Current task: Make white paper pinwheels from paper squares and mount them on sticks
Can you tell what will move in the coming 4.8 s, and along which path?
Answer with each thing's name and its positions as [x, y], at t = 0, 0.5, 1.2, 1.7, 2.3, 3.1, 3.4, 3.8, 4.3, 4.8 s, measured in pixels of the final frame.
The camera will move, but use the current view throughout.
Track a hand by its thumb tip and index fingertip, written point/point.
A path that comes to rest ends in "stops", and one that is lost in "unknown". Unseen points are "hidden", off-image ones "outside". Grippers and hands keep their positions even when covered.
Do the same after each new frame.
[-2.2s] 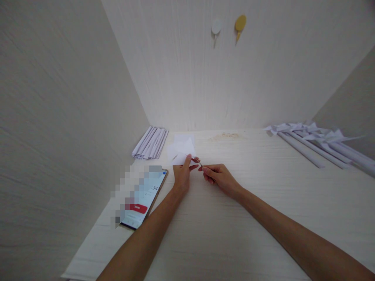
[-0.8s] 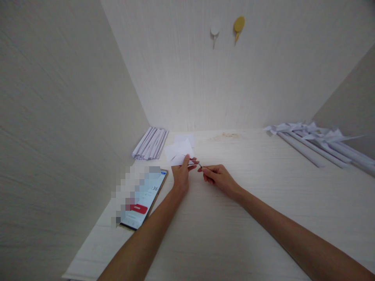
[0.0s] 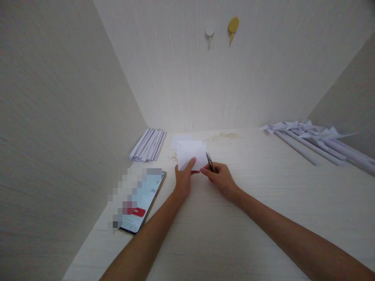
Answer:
white paper square with diagonal cuts: [192, 155] [199, 155] [196, 152] [191, 154] [192, 155] [194, 154] [194, 155] [197, 156] [175, 153] [178, 153]
small thread snips: [210, 162] [225, 154] [212, 161] [208, 164] [211, 162] [212, 162] [212, 162] [214, 160] [202, 164] [202, 168]
left hand: [194, 158]/[192, 156] [202, 162]/[201, 161] [203, 162]/[201, 163] [199, 160]/[196, 163] [200, 160]/[197, 162] [201, 161]/[198, 162] [202, 162]/[199, 162] [203, 164]/[201, 164] [188, 156]/[187, 155] [189, 156]/[190, 156]
right hand: [200, 169]/[205, 173] [214, 158]/[219, 163] [204, 165]/[210, 174] [202, 169]/[204, 175] [201, 168]/[203, 170] [201, 168]/[206, 172] [203, 166]/[207, 171] [204, 163]/[209, 171] [202, 165]/[197, 170] [200, 169]/[204, 179]

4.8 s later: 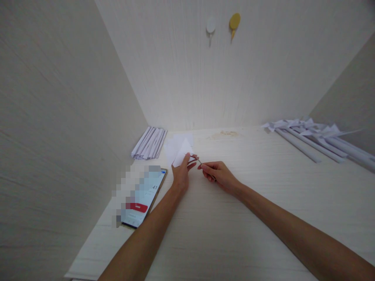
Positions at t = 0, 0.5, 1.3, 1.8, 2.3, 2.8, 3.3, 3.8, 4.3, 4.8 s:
white paper square with diagonal cuts: [179, 151] [181, 150] [182, 150] [181, 150] [180, 150] [210, 167] [206, 162] [206, 162] [194, 153] [203, 158]
small thread snips: [203, 165] [203, 166] [204, 166] [204, 167] [210, 157] [214, 131] [205, 137] stops
left hand: [190, 153]/[191, 153] [192, 154]/[191, 154] [192, 154]/[192, 154] [192, 154]/[191, 154] [191, 154]/[191, 155] [212, 181]/[216, 180] [209, 174]/[214, 173] [209, 172]/[213, 170] [203, 161]/[204, 162] [209, 167]/[212, 167]
right hand: [201, 166]/[205, 177] [201, 167]/[203, 176] [201, 166]/[200, 173] [201, 166]/[199, 172] [209, 158]/[204, 159] [213, 134]/[214, 134] [205, 138]/[206, 139] [204, 139]/[206, 139] [218, 140]/[220, 146] [215, 167]/[218, 171]

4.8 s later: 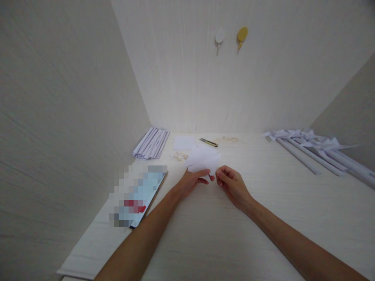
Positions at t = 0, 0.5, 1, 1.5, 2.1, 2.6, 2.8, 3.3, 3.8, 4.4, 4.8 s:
white paper square with diagonal cuts: [204, 161] [206, 162] [206, 162] [205, 162] [207, 161] [207, 155] [207, 154] [210, 150] [210, 154] [207, 152] [207, 153]
left hand: [210, 170]/[212, 171] [213, 174]/[213, 176] [212, 173]/[212, 170] [212, 171]/[212, 170] [214, 172]/[213, 173] [210, 156]/[208, 162] [211, 157]/[207, 160] [205, 152]/[203, 158] [217, 161]/[213, 163] [212, 157]/[210, 159] [212, 157]/[209, 159]
right hand: [216, 171]/[218, 175] [214, 172]/[215, 181] [209, 179]/[211, 180] [211, 177]/[212, 179] [212, 174]/[214, 180] [214, 161]/[220, 168] [216, 161]/[222, 168] [216, 159]/[220, 166] [221, 155]/[224, 162] [212, 163]/[212, 169] [209, 168]/[211, 171]

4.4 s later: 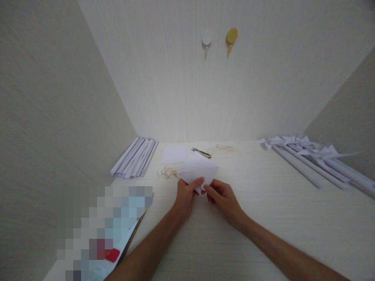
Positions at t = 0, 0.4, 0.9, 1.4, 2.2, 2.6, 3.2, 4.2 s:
left hand: [204, 178]/[202, 179] [204, 177]/[201, 179] [207, 178]/[204, 179] [208, 179]/[205, 184] [211, 183]/[208, 185] [204, 176]/[202, 178] [204, 177]/[202, 179] [209, 181]/[205, 185]
right hand: [204, 186]/[205, 193] [201, 192]/[203, 196] [202, 189]/[204, 192] [201, 189]/[203, 188] [219, 173]/[222, 181] [206, 182]/[207, 191] [201, 190]/[201, 188] [203, 189]/[204, 193]

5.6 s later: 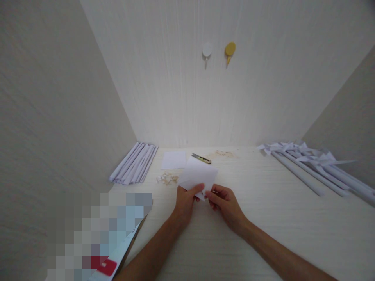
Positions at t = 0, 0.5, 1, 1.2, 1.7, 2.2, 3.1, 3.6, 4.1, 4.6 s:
white paper square with diagonal cuts: [198, 178] [197, 178] [197, 181] [193, 183] [198, 198] [199, 192] [203, 194] [204, 196] [204, 194] [208, 198]
left hand: [204, 184]/[201, 185] [204, 184]/[200, 184] [198, 179]/[196, 178] [194, 180]/[191, 176] [198, 191]/[196, 190] [201, 194]/[200, 198] [205, 194]/[204, 199] [205, 198]/[203, 201] [203, 196]/[201, 193] [204, 194]/[206, 198]
right hand: [204, 192]/[205, 197] [203, 196]/[209, 201] [203, 194]/[211, 201] [210, 193]/[212, 196] [210, 211]/[205, 207] [209, 198]/[210, 204] [208, 199]/[210, 207] [209, 198]/[211, 207] [210, 198]/[220, 191] [212, 199]/[222, 183]

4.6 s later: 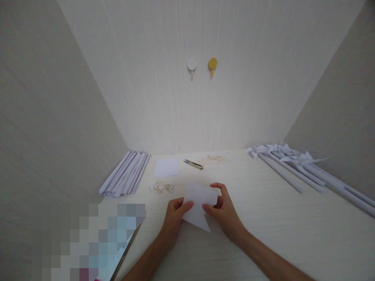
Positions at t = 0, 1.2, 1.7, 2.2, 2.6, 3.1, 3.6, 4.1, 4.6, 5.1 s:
white paper square with diagonal cuts: [199, 204] [196, 204] [196, 205] [190, 198] [188, 197] [189, 197] [191, 198] [193, 199] [194, 200] [198, 201]
left hand: [194, 201]/[197, 204] [196, 202]/[195, 201] [197, 204]/[196, 203] [190, 196]/[188, 194] [189, 195]/[188, 194] [191, 197]/[190, 200] [193, 200]/[192, 202] [194, 202]/[193, 207] [197, 203]/[197, 204] [195, 204]/[199, 205]
right hand: [202, 205]/[212, 188] [204, 200]/[207, 191] [201, 203]/[205, 193] [203, 207]/[204, 191] [197, 214]/[197, 211] [199, 205]/[198, 205] [199, 203]/[200, 206] [199, 202]/[201, 207] [199, 202]/[202, 207] [203, 199]/[213, 191]

